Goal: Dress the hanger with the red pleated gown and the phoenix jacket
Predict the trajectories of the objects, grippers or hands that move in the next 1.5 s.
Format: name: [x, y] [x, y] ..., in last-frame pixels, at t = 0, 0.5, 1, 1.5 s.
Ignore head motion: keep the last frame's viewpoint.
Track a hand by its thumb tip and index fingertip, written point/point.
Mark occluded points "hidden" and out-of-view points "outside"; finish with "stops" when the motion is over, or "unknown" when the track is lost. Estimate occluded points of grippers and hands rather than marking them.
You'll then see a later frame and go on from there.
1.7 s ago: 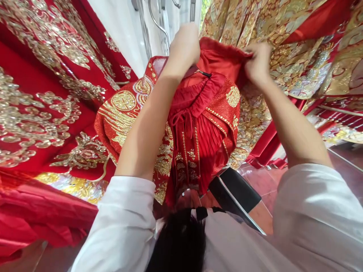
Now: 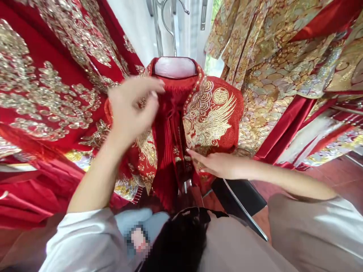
left hand: [161, 108]/[171, 107] [152, 59]/[142, 74] [137, 67]/[139, 78] [169, 133]/[142, 122]
right hand: [204, 161]/[190, 141] [202, 68]/[207, 78] [226, 93]/[223, 90] [211, 121]/[223, 105]

